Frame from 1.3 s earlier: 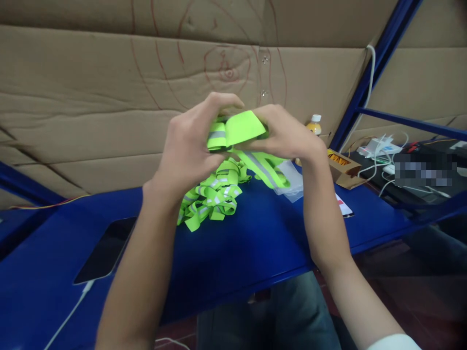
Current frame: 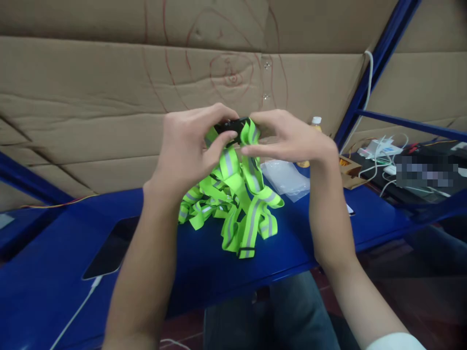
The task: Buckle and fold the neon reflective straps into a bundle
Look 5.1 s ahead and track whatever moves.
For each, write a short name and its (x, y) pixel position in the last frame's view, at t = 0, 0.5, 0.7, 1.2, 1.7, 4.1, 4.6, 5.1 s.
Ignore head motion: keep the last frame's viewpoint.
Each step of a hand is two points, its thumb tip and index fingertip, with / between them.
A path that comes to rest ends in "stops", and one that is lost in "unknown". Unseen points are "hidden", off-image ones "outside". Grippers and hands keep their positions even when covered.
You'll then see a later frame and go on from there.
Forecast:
neon reflective strap harness with black buckle: (244, 185) (238, 175) (242, 191) (257, 196) (255, 197) (222, 200) (243, 210) (248, 214)
left hand: (239, 133)/(239, 127) (236, 160)/(230, 158) (235, 181)/(229, 175) (255, 208)/(261, 190) (247, 201)/(248, 189) (17, 127)/(34, 158) (231, 194)/(227, 185) (243, 209)/(239, 195)
right hand: (240, 149)/(248, 142) (251, 163)/(233, 159) (247, 196)/(239, 177) (253, 189)/(252, 187) (251, 184)/(254, 183) unknown

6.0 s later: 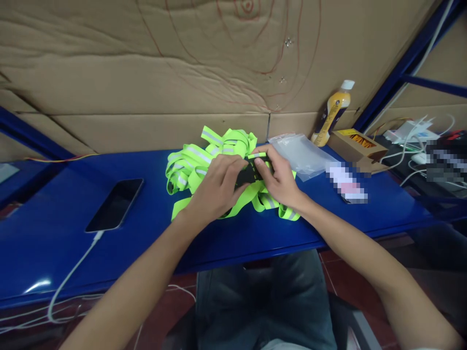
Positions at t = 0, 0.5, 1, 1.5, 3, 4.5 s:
neon reflective strap harness with black buckle: (248, 190) (249, 190) (246, 180) (245, 184) (266, 147) (255, 170)
left hand: (249, 183)/(252, 165) (250, 183)/(251, 158) (237, 145)/(237, 149) (243, 160)/(237, 170) (178, 129)/(193, 130) (249, 169)/(243, 176)
right hand: (254, 159)/(252, 159) (252, 170)/(250, 163) (265, 164)/(252, 154) (256, 175)/(264, 171) (292, 141)/(282, 124) (266, 170)/(251, 173)

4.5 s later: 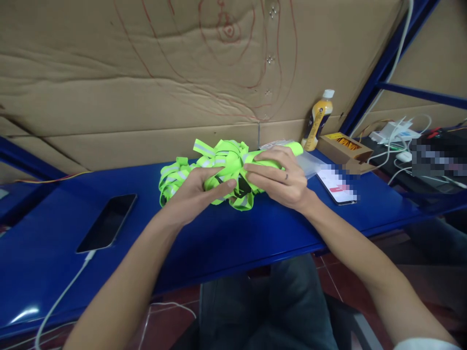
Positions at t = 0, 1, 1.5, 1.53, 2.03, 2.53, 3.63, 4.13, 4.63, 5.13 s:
neon reflective strap harness with black buckle: (244, 180) (240, 175) (233, 180) (233, 181) (244, 180) (240, 183) (242, 181) (240, 193) (239, 192) (246, 186)
left hand: (237, 180)/(233, 186) (238, 181)/(239, 163) (240, 191)/(237, 177) (240, 191)/(237, 178) (246, 191)/(241, 174) unknown
right hand: (255, 179)/(240, 184) (262, 175)/(241, 170) (240, 201)/(230, 163) (240, 203)/(229, 164) (244, 200)/(243, 183) (253, 181)/(245, 185) (242, 202)/(237, 172) (240, 206)/(231, 177) (242, 201)/(233, 180) (250, 159)/(244, 171)

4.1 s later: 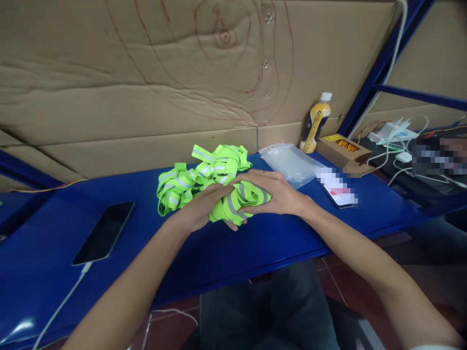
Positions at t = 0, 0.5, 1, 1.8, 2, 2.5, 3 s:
neon reflective strap harness with black buckle: (239, 201) (239, 200) (246, 193) (245, 197) (242, 195) (240, 196) (245, 179)
left hand: (240, 186)/(243, 201) (247, 193)/(245, 199) (250, 202)/(251, 176) (244, 186)/(238, 186) (237, 185)/(232, 180) (242, 205)/(236, 173) (186, 178)/(194, 153)
right hand: (240, 215)/(230, 185) (242, 210)/(232, 188) (249, 166)/(243, 178) (231, 184)/(239, 189) (230, 186)/(231, 186) (228, 219)/(225, 180) (243, 185)/(242, 158)

